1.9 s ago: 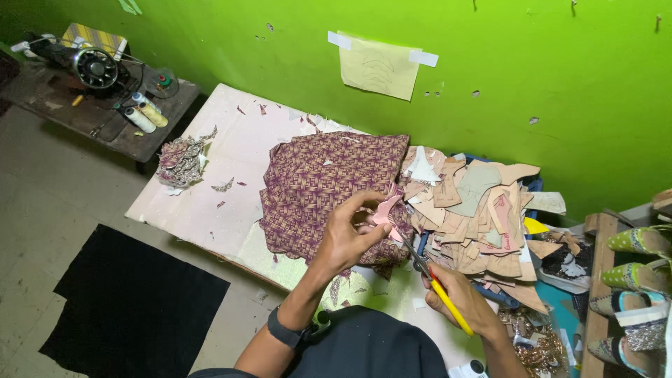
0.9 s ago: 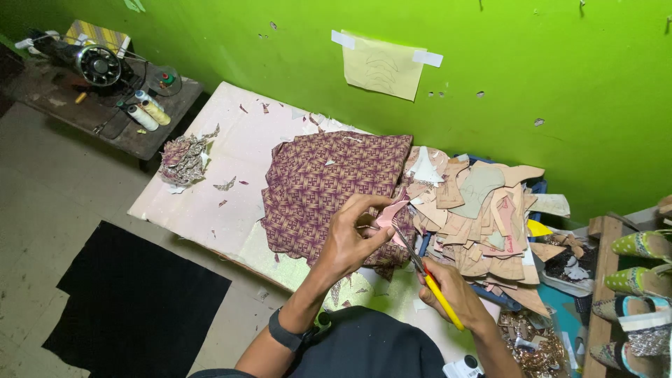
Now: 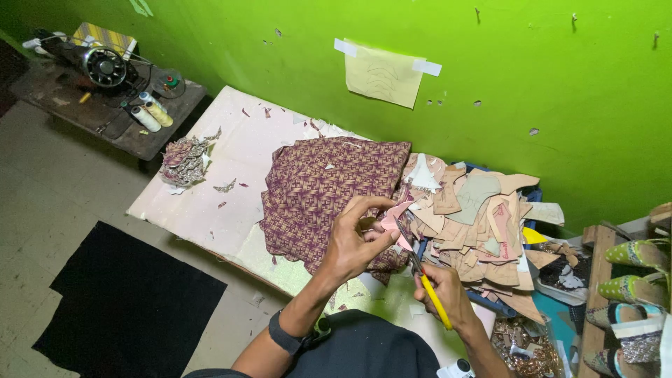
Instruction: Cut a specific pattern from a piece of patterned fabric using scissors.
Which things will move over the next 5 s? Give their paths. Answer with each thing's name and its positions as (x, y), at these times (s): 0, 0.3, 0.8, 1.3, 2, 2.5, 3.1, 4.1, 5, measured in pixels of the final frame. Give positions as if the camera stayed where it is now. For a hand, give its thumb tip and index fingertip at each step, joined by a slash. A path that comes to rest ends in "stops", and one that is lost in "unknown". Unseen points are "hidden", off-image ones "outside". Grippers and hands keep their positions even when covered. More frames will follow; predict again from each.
scissors with yellow and red handles: (420, 271) (420, 270) (419, 271) (434, 263) (437, 253) (441, 248) (434, 255) (433, 282) (429, 279)
pink pattern template with fabric piece: (392, 223) (395, 225) (397, 227) (386, 223) (397, 228) (399, 237) (392, 233) (387, 229) (389, 236)
left hand: (395, 232)/(391, 205) (399, 237)/(394, 202) (399, 242)/(388, 196) (392, 235)/(377, 192) (399, 244)/(387, 210) (400, 258)/(399, 247) (389, 237)/(385, 222) (381, 230)/(382, 221) (384, 239)/(381, 228)
right hand: (411, 290)/(426, 291) (410, 290)/(422, 288) (405, 286)/(418, 278) (425, 282)/(425, 276) (410, 257)/(423, 252) (414, 249)/(428, 257) (418, 261)/(433, 256) (425, 297)/(447, 298) (418, 289)/(439, 286)

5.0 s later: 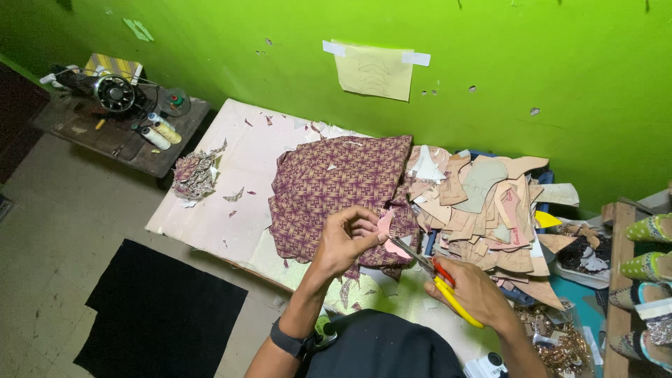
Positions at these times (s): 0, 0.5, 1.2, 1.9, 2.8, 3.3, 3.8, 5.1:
scissors with yellow and red handles: (434, 272) (424, 266) (417, 262) (414, 256) (413, 252) (410, 251) (411, 251) (446, 217)
pink pattern template with fabric piece: (387, 232) (399, 243) (400, 240) (399, 233) (400, 231) (400, 228) (400, 228) (389, 241)
left hand: (382, 236)/(379, 225) (392, 237)/(386, 230) (393, 237)/(389, 229) (394, 234)/(389, 229) (393, 230)/(390, 211) (394, 230)/(392, 210) (395, 231)/(392, 210) (381, 241)/(386, 225)
right hand: (422, 283)/(445, 279) (408, 276)/(428, 269) (406, 278)/(415, 259) (405, 268)/(412, 266) (403, 258)/(404, 253) (399, 256)/(398, 250) (398, 254)/(395, 253) (410, 234)/(421, 232)

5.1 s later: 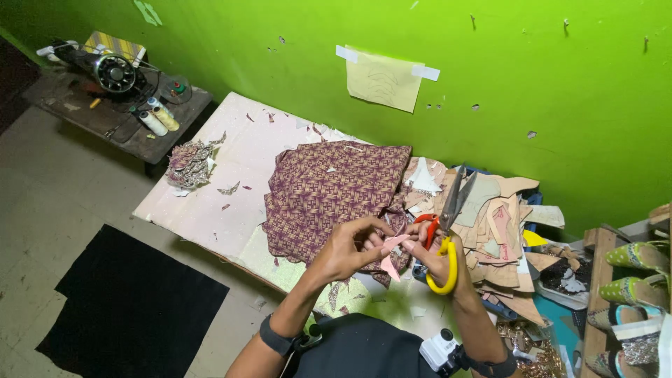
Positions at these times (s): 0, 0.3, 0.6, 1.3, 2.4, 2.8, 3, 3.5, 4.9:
scissors with yellow and red handles: (444, 231) (443, 230) (439, 229) (435, 243) (409, 264) (407, 257) (406, 255) (409, 255) (442, 245)
pink pattern template with fabric piece: (390, 250) (387, 251) (383, 246) (376, 232) (381, 225) (385, 225) (387, 225) (390, 225) (381, 242)
left hand: (383, 248)/(388, 233) (381, 249)/(387, 238) (379, 244)/(383, 231) (387, 236)/(385, 228) (386, 227)/(387, 221) (391, 222)/(388, 218) (393, 224)/(390, 219) (393, 224)/(393, 218) (392, 248)/(393, 235)
right hand: (409, 245)/(420, 244) (408, 242)/(420, 242) (408, 240)/(416, 241) (406, 251)/(420, 251) (408, 271)/(394, 277) (402, 265)/(392, 267) (402, 263)/(391, 269) (406, 266)/(389, 271) (406, 253)/(419, 252)

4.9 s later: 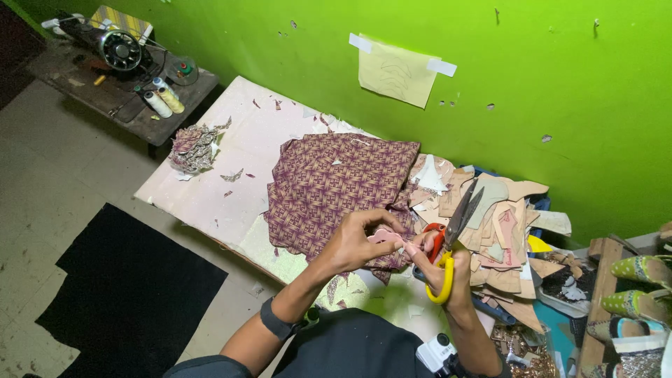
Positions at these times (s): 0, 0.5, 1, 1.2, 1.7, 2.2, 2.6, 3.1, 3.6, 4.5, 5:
scissors with yellow and red handles: (447, 244) (437, 271) (416, 276) (415, 273) (413, 270) (413, 273) (424, 269) (429, 245) (405, 241) (345, 207) (318, 200)
pink pattern template with fabric piece: (385, 237) (375, 220) (378, 221) (378, 221) (377, 222) (372, 222) (372, 222) (378, 247) (348, 243) (285, 205) (269, 200)
left hand: (397, 244)/(399, 231) (384, 227)/(382, 214) (387, 229)/(385, 218) (387, 230)/(385, 219) (388, 230)/(386, 219) (383, 231)/(368, 205) (382, 230)/(366, 205) (383, 249)/(378, 240) (351, 242)/(347, 239) (281, 200)/(276, 199) (264, 199)/(260, 192)
right hand: (410, 250)/(424, 249) (426, 284)/(425, 281) (417, 289)/(408, 287) (417, 286)/(407, 288) (420, 286)/(409, 291) (416, 290)/(420, 301) (423, 281)/(417, 289) (398, 253)/(412, 255) (379, 252)/(392, 252) (309, 220)/(322, 218) (287, 203)/(299, 207)

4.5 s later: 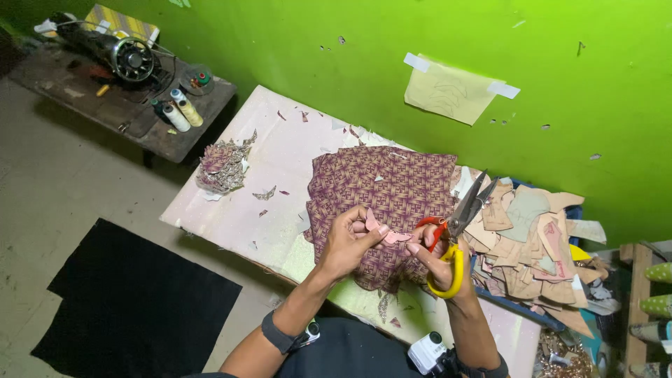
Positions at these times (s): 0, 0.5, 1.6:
scissors with yellow and red handles: (454, 233) (426, 227) (412, 235)
pink pattern template with fabric piece: (385, 233) (369, 229) (362, 221)
left hand: (383, 228)/(377, 228) (366, 228)/(359, 221) (363, 226)/(360, 205)
right hand: (413, 248)/(427, 245) (388, 231)/(404, 235) (379, 237)/(390, 243)

